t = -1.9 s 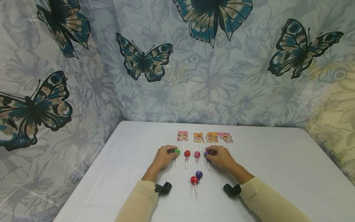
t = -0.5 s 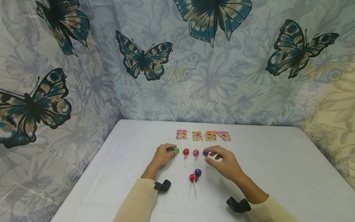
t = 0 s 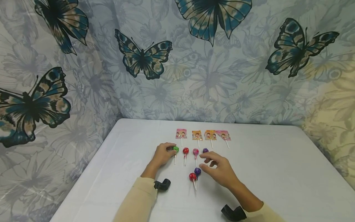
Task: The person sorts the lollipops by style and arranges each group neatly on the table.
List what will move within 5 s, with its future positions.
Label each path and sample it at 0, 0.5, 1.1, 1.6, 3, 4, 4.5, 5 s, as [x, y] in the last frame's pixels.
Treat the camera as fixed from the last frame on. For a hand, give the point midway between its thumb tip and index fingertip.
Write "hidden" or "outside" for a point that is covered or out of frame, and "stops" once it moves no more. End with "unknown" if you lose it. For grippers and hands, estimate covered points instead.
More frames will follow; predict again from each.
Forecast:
purple round lollipop: [197, 172] [197, 172] [198, 171] [198, 172] [200, 169] [216, 157] [220, 152] [220, 149]
right hand: [204, 162] [201, 169] [201, 172] [201, 175] [204, 169] [219, 157] [224, 151] [225, 148]

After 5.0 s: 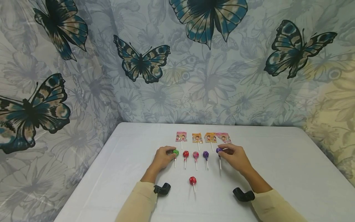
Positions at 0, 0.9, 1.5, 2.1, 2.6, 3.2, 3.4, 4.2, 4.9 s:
right hand: [224, 150] [221, 153] [220, 154] [221, 153] [224, 152] [224, 153] [222, 155] [209, 164] [197, 173]

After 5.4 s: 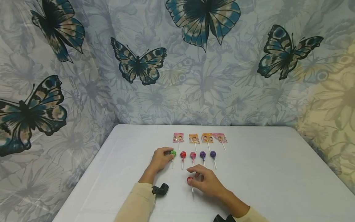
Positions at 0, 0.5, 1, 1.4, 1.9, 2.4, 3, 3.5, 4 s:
red round lollipop: [190, 181] [192, 183] [192, 182] [194, 178] [207, 166] [221, 154] [223, 151] [222, 153] [222, 154]
right hand: [192, 177] [192, 182] [193, 183] [196, 177] [210, 165] [224, 153] [227, 149] [227, 152] [226, 152]

